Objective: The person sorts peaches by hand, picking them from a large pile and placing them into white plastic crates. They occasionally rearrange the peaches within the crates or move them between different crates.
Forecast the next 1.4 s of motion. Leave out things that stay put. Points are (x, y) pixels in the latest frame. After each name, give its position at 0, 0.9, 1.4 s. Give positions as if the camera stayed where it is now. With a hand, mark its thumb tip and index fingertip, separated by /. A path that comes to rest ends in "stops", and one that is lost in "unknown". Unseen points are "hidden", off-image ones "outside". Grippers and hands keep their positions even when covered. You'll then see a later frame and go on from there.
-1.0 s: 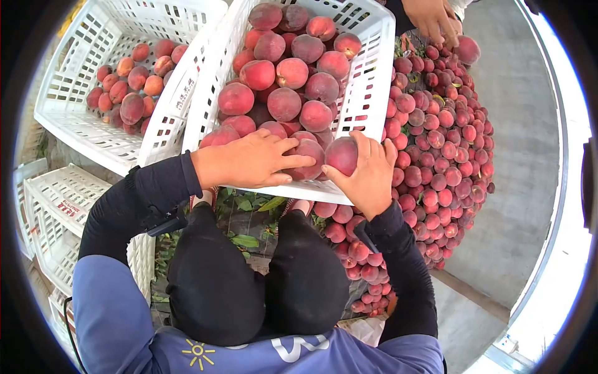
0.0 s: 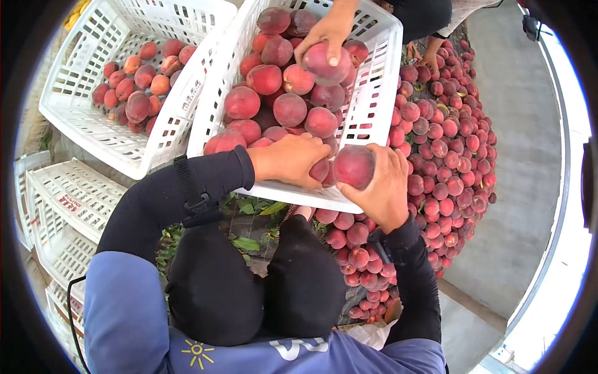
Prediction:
red peach: (354, 166) (339, 176) (334, 172)
right hand: (346, 184)/(370, 148) (338, 193)/(355, 161) (333, 187)/(337, 149)

